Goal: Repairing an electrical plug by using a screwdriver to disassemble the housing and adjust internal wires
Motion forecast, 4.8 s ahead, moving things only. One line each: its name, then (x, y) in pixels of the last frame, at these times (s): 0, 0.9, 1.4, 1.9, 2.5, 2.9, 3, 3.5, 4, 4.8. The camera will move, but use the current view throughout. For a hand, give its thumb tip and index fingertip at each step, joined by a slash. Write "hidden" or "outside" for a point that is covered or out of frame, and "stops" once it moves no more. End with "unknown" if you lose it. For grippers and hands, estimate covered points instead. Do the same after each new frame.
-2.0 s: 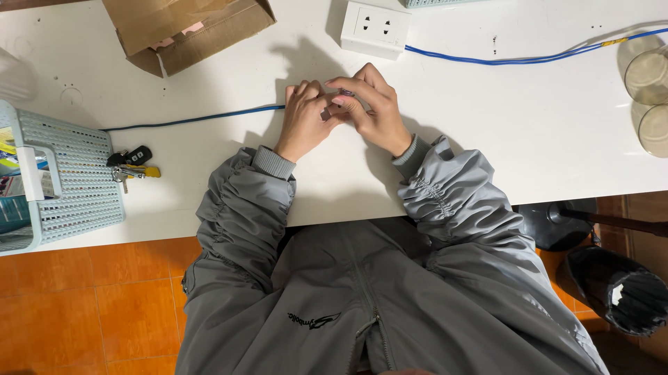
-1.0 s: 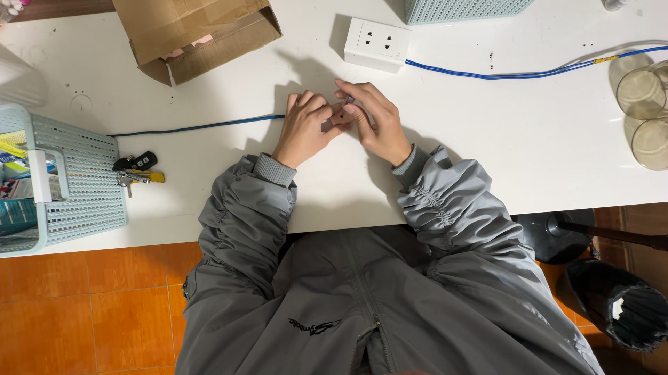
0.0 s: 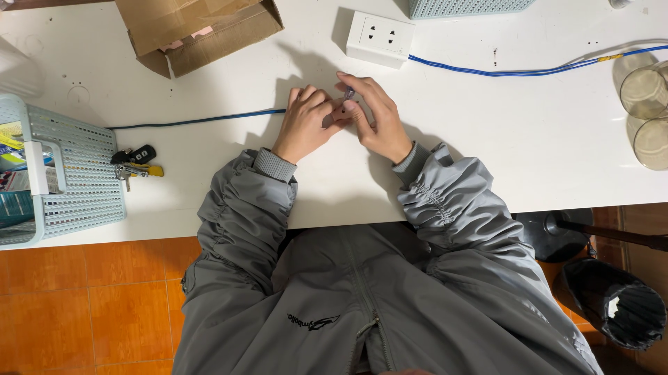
clear-handled tester screwdriver: (349, 94) (348, 95) (351, 93) (350, 96) (351, 93) (386, 73) (391, 73) (386, 100) (381, 120) (366, 109)
pink plug body: (338, 112) (337, 113) (338, 113) (336, 111) (338, 112) (342, 107) (341, 107) (336, 108) (311, 85) (305, 81)
pink plug cover: (340, 110) (339, 111) (340, 112) (337, 110) (340, 111) (342, 106) (342, 106) (336, 107) (311, 84) (305, 80)
brass plug pin: hidden hidden hidden hidden hidden (354, 105) (353, 105) (349, 100) (322, 75) (314, 70)
left hand: (347, 122)/(338, 110) (347, 122)/(339, 109) (347, 122)/(341, 106) (348, 118)/(339, 107) (348, 118)/(338, 109) (343, 113)/(345, 103) (341, 110)/(342, 105) (330, 95)/(338, 87) (298, 77)/(307, 66) (292, 71)/(302, 64)
right hand: (343, 102)/(339, 76) (346, 99)/(338, 77) (349, 98)/(341, 75) (342, 102)/(340, 80) (345, 100)/(341, 77) (386, 80)/(380, 55) (391, 79)/(384, 54) (367, 97)/(365, 91) (347, 120)/(344, 116) (336, 108)/(329, 96)

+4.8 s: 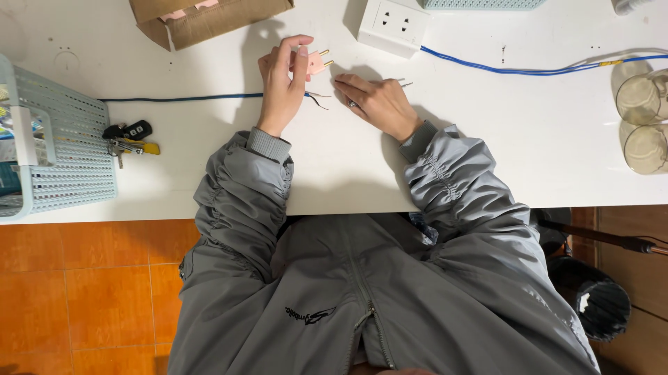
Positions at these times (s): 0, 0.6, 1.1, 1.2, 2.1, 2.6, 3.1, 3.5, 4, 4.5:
clear-handled tester screwdriver: (374, 97) (384, 102) (388, 105) (390, 106) (404, 80) (417, 58) (391, 75) (387, 82) (388, 82) (422, 49)
pink plug body: (314, 64) (341, 97) (346, 106) stops
pink plug cover: (314, 63) (341, 96) (346, 105) (347, 105) (375, 83) (355, 79) stops
brass plug pin: (325, 52) hidden hidden hidden (358, 97) stops
left hand: (302, 51)/(312, 45) (339, 85)/(343, 70) (310, 95)/(302, 88) (307, 87)/(299, 81) (351, 111)/(349, 99) (352, 110)/(348, 101) (355, 104)/(347, 97) (354, 108)/(345, 98) (355, 106)/(343, 98) (350, 81)/(345, 73)
right hand: (343, 94)/(336, 82) (342, 109)/(343, 86) (347, 116)/(352, 98) (347, 116)/(350, 97) (378, 90)/(384, 56) (397, 63)/(403, 53) (379, 75)/(375, 68) (381, 83)/(376, 50) (371, 84)/(376, 51) (407, 47)/(417, 41)

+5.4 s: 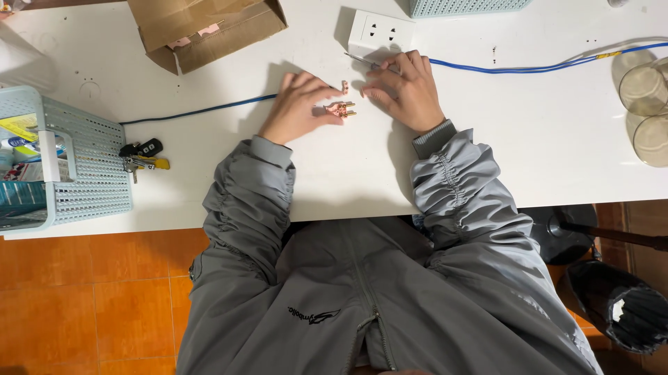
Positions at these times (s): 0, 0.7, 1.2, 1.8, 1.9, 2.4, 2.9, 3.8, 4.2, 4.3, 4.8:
left hand: (341, 122)/(339, 96) (293, 88)/(289, 91) (323, 90)/(327, 95) (328, 87)/(325, 94) (328, 88)/(324, 95) (331, 88)/(327, 96) (331, 88)/(327, 95) (338, 100)/(334, 104) (331, 109)/(325, 103) (336, 115)/(331, 104) (334, 110)/(331, 104)
right hand: (365, 91)/(371, 75) (354, 96)/(358, 77) (352, 89)/(349, 73) (338, 103)/(346, 86) (339, 101)/(342, 88) (341, 97)/(346, 98) (344, 96)/(351, 101) (347, 96)/(350, 97) (349, 105)/(352, 95) (349, 107)/(354, 99) (347, 109)/(353, 104)

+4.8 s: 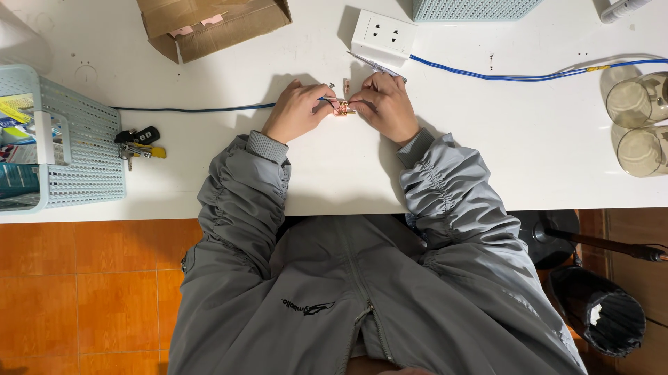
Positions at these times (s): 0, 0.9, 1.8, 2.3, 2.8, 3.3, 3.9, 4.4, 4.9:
left hand: (335, 107)/(333, 101) (336, 97)/(337, 100) (339, 99)/(338, 99) (340, 98)/(339, 103) (341, 101)/(341, 102) (345, 105)/(341, 101) (327, 95)/(317, 103) (324, 90)/(320, 98) (328, 89)/(322, 99)
right hand: (348, 107)/(355, 102) (348, 100)/(347, 96) (348, 100)/(346, 98) (347, 102)/(346, 99) (344, 103)/(347, 99) (347, 104)/(346, 100) (351, 96)/(354, 91) stops

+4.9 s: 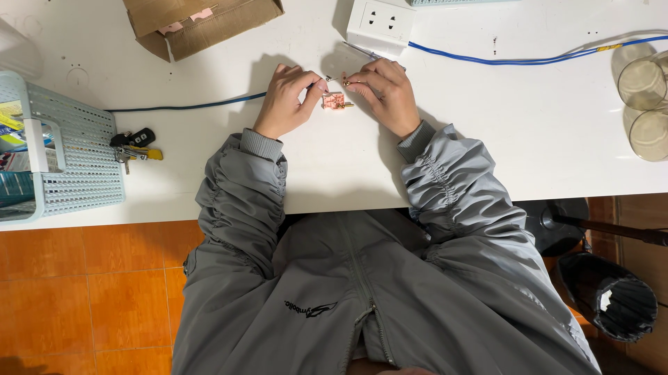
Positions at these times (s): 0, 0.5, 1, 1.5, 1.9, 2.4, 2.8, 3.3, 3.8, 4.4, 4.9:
brass plug pin: (347, 83) (347, 85) (347, 82) (346, 83) (345, 86) (341, 91) (340, 95) (340, 94) (342, 97) stops
left hand: (322, 83)/(317, 93) (322, 83)/(319, 93) (324, 83)/(320, 92) (326, 85)/(325, 96) (327, 87)/(323, 97) (331, 91)/(323, 103) (331, 95)/(323, 107) (328, 113)/(329, 91) (328, 108)/(332, 97) (327, 107)/(336, 97) (328, 109)/(333, 102)
right hand: (350, 86)/(348, 80) (350, 86)/(348, 81) (348, 88)/(348, 80) (348, 85)/(346, 80) (347, 86)/(346, 82) (344, 93)/(342, 86) (340, 98)/(340, 92) (339, 98)/(340, 92) (342, 100)/(342, 95) (349, 99)/(345, 96) (348, 100)/(350, 98)

